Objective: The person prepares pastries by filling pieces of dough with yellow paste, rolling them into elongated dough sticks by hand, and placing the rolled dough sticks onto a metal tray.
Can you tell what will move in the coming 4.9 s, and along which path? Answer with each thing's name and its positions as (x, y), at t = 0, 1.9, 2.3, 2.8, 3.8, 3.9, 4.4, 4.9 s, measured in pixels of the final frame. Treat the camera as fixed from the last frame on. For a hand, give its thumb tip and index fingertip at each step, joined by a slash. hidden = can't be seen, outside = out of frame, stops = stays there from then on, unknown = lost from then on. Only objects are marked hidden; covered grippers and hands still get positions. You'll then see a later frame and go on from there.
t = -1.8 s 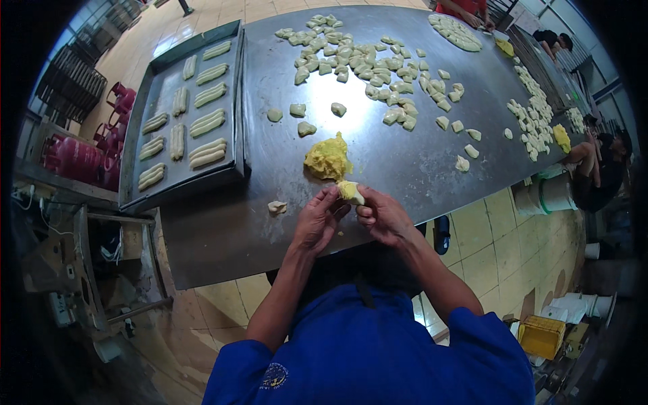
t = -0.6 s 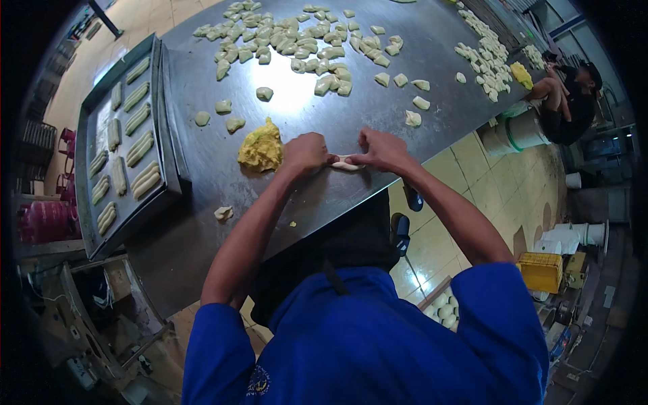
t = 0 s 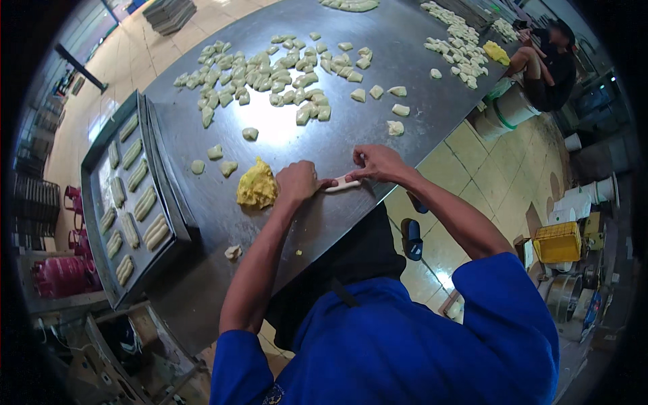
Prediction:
filled dough stick: (376, 92) (376, 92) (376, 92) (374, 86) (279, 164) (272, 166) (264, 154) (276, 166)
left hand: (337, 184)/(309, 181) (333, 173)/(308, 175) (329, 173)/(305, 177) (330, 206)/(324, 207) (263, 256)/(251, 244) (259, 264)/(250, 254) (260, 259)/(256, 253) (257, 241)/(261, 232)
right hand: (348, 179)/(363, 162) (342, 169)/(353, 157) (340, 167)/(355, 154) (369, 86)/(375, 87) (277, 169)/(280, 149) (271, 169)/(274, 145) (258, 157)/(267, 138) (264, 166)/(267, 152)

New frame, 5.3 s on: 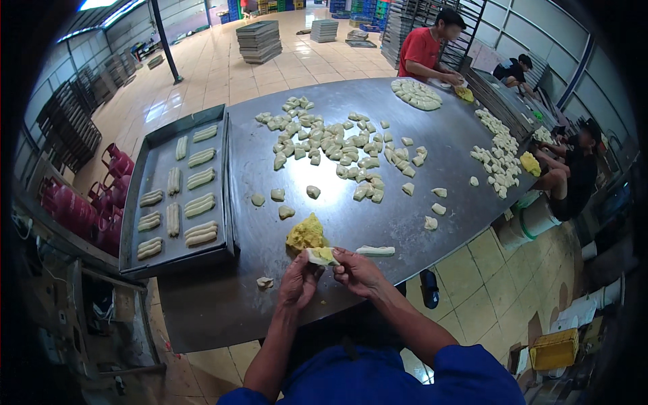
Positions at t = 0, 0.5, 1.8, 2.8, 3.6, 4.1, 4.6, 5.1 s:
filled dough stick: (322, 256) (318, 256) (371, 233) (375, 234) (372, 230) stops
left hand: (302, 250)/(315, 247) (313, 260)/(317, 255) (359, 230)/(346, 226) (371, 231)/(347, 229) (370, 227)/(344, 226) (366, 241)/(341, 240) (369, 247)/(345, 244) (356, 233)/(355, 219)
right hand: (335, 248)/(325, 250) (325, 256)/(322, 248) (380, 231)/(392, 220) (379, 230)/(391, 222) (376, 224)/(391, 219) (379, 245)/(395, 245) (379, 245)/(395, 243) (387, 233)/(392, 228)

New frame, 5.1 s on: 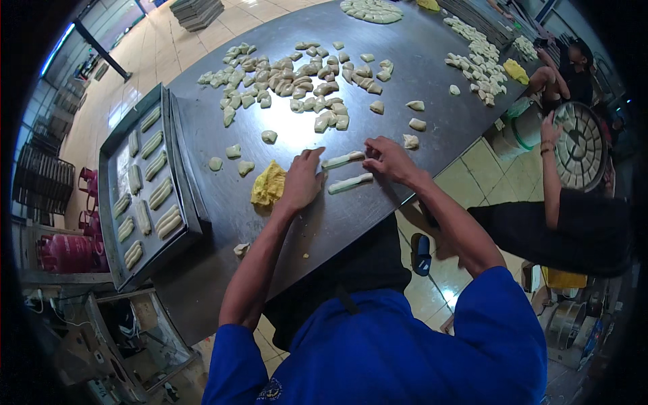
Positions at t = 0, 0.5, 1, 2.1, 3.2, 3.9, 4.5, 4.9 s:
filled dough stick: (350, 183) (351, 183) (366, 181) (351, 183) stops
filled dough stick: (343, 159) (349, 176) (366, 173) (350, 177) stops
filled dough stick: hidden hidden hidden (353, 191) (290, 186) (302, 220) (298, 213) (313, 203)
left hand: (327, 171)/(322, 154) (330, 183)/(335, 173) (365, 188)/(360, 161) (347, 202)/(342, 186) (271, 260)/(267, 251) (280, 225)/(299, 219) (291, 222)/(295, 211) (307, 196)/(311, 195)
right hand: (363, 162)/(367, 155) (370, 171)/(365, 168) (383, 169)/(371, 152) (361, 193)/(356, 183) (289, 197)/(288, 174) (309, 212)/(303, 213) (301, 214)/(298, 207) (316, 206)/(313, 196)

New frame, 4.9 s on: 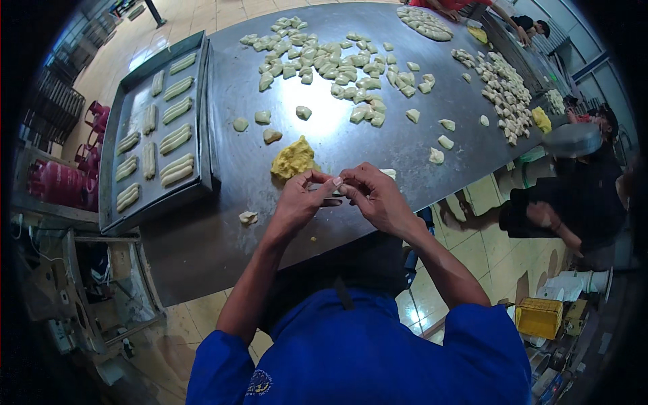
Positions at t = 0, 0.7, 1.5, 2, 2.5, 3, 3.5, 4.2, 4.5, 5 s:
filled dough stick: (391, 177) (391, 177) (391, 177) (391, 177) (391, 177) (391, 177) (391, 177) (391, 177) (391, 177) (377, 178)
filled dough stick: (339, 186) (367, 161) (367, 162) (367, 162) (369, 159) (367, 158) (367, 155) (367, 152) (374, 160) (367, 167)
left hand: (335, 177)/(337, 178) (361, 158)/(347, 149) (364, 157)/(342, 150) (367, 158)/(341, 150) (370, 155)/(342, 149) (369, 153)/(341, 150) (368, 149)/(341, 147) (356, 155)/(361, 139) (356, 159)/(362, 147) (354, 188)/(359, 166)
right hand: (343, 189)/(341, 179) (370, 158)/(386, 146) (380, 158)/(393, 152) (378, 157)/(394, 149) (378, 153)/(392, 147) (376, 149)/(390, 146) (374, 149)/(391, 145) (385, 155)/(384, 149) (392, 162)/(389, 157) (382, 187)/(383, 166)

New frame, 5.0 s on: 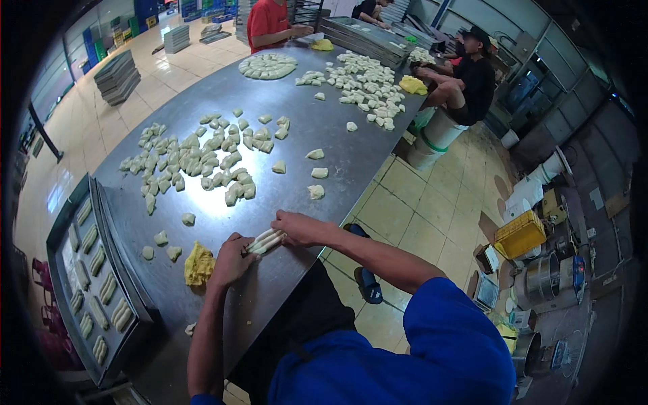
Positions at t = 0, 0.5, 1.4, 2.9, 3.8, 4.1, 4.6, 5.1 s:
filled dough stick: (269, 245) (264, 247) (179, 227) hidden (70, 280) stops
filled dough stick: (266, 241) (263, 242) (176, 226) hidden (68, 278) stops
filled dough stick: (263, 236) (261, 237) (176, 220) hidden (66, 276) stops
pale dough piece: hidden hidden hidden hidden hidden hidden (169, 283) (214, 303)
left hand: (259, 262)/(254, 241) (258, 253)/(252, 241) (196, 336)/(180, 329) (190, 368)/(191, 368) (185, 378)/(191, 380) (187, 382)/(189, 383) (183, 358)/(178, 352) (211, 307)/(214, 303)
right hand: (284, 245)/(276, 227) (280, 244)/(276, 228) (163, 213)/(167, 204) (68, 267)/(61, 261) (124, 189)/(128, 184) (147, 213)/(160, 199) (172, 287)/(170, 276) (221, 309)/(217, 303)

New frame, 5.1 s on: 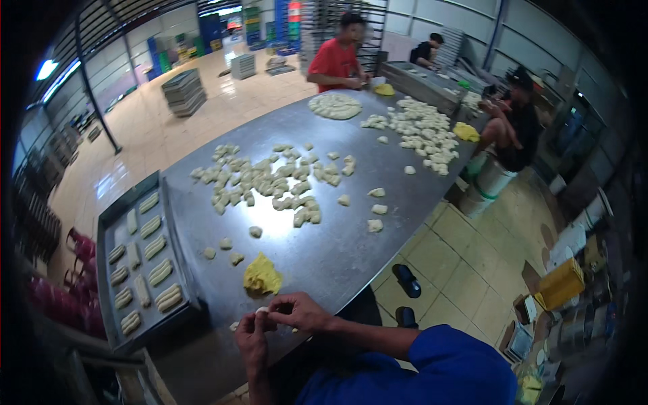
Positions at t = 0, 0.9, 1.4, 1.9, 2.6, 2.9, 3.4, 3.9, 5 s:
pale dough piece: (262, 312) (303, 244) (266, 258) (267, 262) (276, 264) (273, 287) (272, 292) (316, 284) (326, 276)
left hand: (259, 315)/(262, 313) (237, 348)/(225, 339) (235, 356)/(229, 351) (236, 355)/(233, 351) (235, 352)/(234, 348) (253, 298)/(267, 292) (269, 295)/(269, 285) (308, 280)/(308, 277) (321, 276)/(298, 277)
right hand: (269, 317)/(265, 313) (307, 247)/(300, 238) (264, 262)/(262, 244) (260, 267)/(264, 248) (272, 263)/(268, 254) (276, 278)/(266, 278) (280, 293)/(276, 281) (315, 278)/(311, 270) (328, 272)/(339, 259)

